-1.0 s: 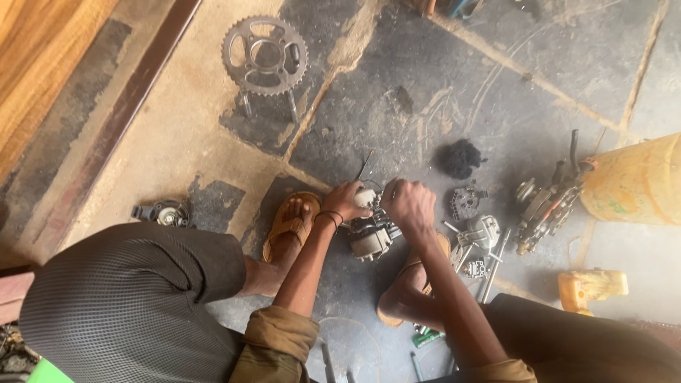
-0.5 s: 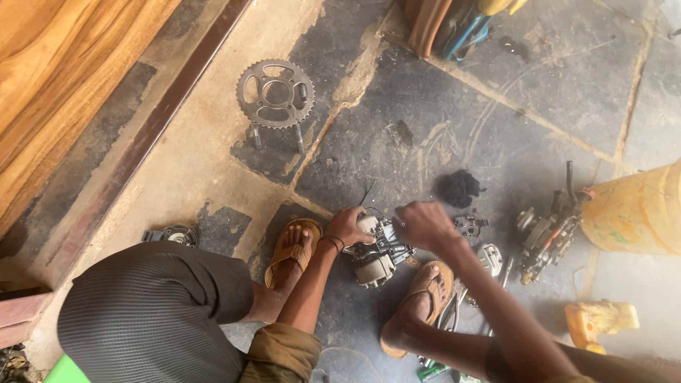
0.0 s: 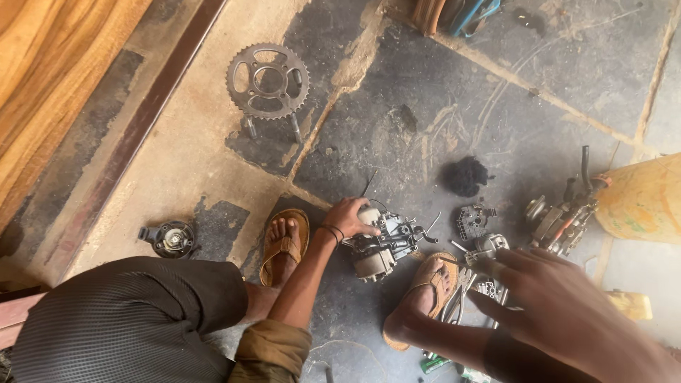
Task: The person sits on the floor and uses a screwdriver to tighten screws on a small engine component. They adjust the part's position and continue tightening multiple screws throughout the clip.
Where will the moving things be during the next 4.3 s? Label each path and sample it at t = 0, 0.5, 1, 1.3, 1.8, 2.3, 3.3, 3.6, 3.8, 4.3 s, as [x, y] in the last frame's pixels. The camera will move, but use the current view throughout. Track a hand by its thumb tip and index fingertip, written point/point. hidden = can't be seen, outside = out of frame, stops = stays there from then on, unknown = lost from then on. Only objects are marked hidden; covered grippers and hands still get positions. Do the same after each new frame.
small metal engine: [381, 243] [379, 239] [383, 229] [383, 226] [384, 222] [388, 204] [381, 207] [384, 212] [382, 210] [362, 213]
teal T-handle screwdriver: hidden hidden hidden hidden hidden [418, 325] [413, 323] [407, 312] [395, 339] [395, 339]
left hand: [378, 235]/[367, 205] [380, 221]/[370, 199] [381, 206]/[377, 191] [379, 199]/[377, 190] [379, 194]/[378, 186] [373, 171]/[374, 173] [400, 222]/[405, 194] [395, 228]/[414, 193] [390, 228]/[409, 195] [407, 215]/[387, 193]
right hand: [467, 293]/[473, 260] [494, 283]/[495, 256] [435, 347]/[424, 324] [423, 354]/[414, 331] [426, 354]/[407, 327] [435, 351]/[427, 333] [426, 378]/[424, 360] [434, 358]/[431, 334] [468, 320]/[453, 282] [501, 288]/[486, 266]

